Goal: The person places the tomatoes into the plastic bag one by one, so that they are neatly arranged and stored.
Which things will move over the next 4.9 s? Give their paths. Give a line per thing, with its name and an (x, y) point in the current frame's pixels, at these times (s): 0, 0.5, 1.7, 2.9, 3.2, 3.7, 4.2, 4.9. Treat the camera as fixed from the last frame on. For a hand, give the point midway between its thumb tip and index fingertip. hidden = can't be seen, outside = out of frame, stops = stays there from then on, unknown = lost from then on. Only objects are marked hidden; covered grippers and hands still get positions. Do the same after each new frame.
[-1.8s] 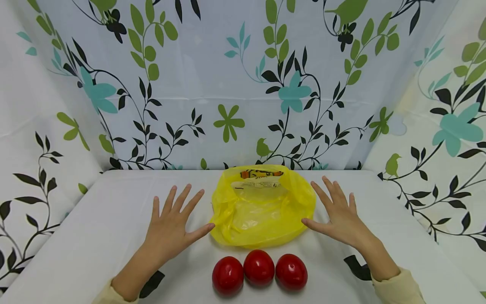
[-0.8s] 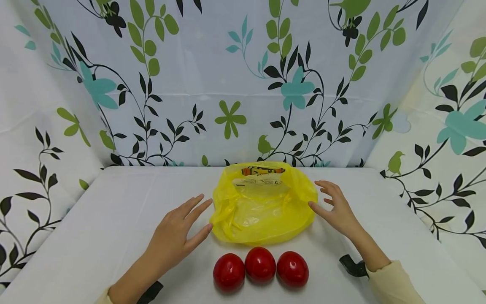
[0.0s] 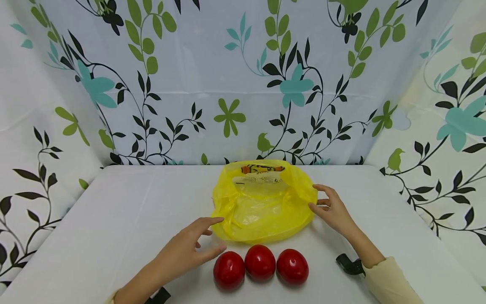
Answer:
red tomato: (229, 270) (229, 270) (228, 271) (227, 261) (226, 254) (225, 244) (228, 236) (233, 223)
left hand: (221, 232) (227, 249) (235, 273) (233, 262) (231, 254) (230, 244) (232, 236) (237, 224)

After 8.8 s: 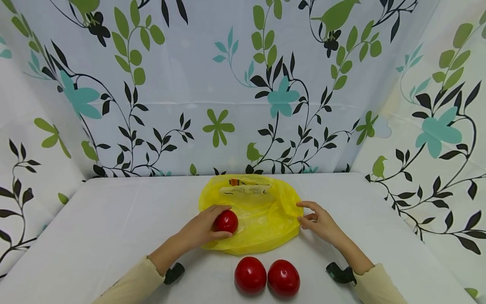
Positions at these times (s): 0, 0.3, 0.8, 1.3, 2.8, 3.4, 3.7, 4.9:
left hand: (228, 221) (227, 220) (230, 220) (229, 219) (239, 237) (244, 251) (246, 256) (252, 274)

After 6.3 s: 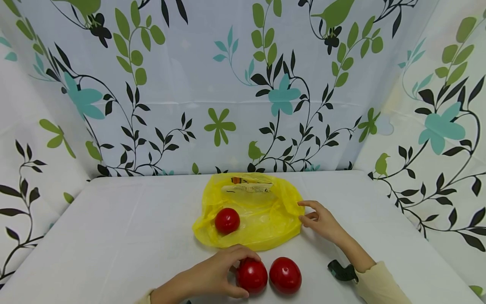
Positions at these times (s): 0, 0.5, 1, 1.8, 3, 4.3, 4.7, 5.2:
red tomato: (251, 274) (252, 275) (250, 268) (250, 256) (250, 242) (251, 229) (252, 227) (253, 224)
left hand: (252, 276) (252, 276) (251, 269) (250, 255) (249, 241) (250, 229) (252, 227) (254, 224)

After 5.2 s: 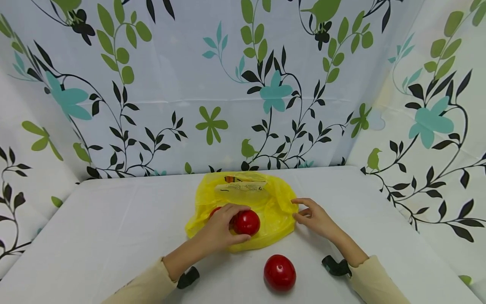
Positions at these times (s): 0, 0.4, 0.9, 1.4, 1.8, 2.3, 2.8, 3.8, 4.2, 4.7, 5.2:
left hand: (247, 223) (249, 222) (252, 226) (253, 227) (251, 226) (250, 226) (250, 227) (269, 242) (276, 260) (279, 272) (278, 274)

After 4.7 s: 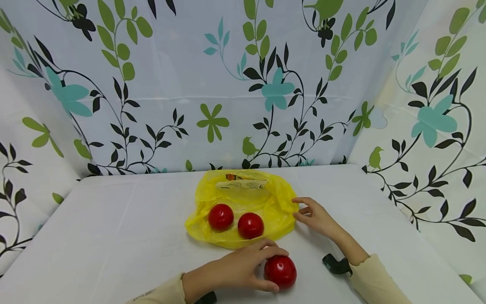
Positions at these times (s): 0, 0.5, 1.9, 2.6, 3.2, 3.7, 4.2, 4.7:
red tomato: (280, 271) (280, 271) (276, 248) (277, 231) (276, 225) (276, 219) stops
left hand: (280, 271) (279, 272) (274, 248) (275, 232) (274, 226) (274, 220) stops

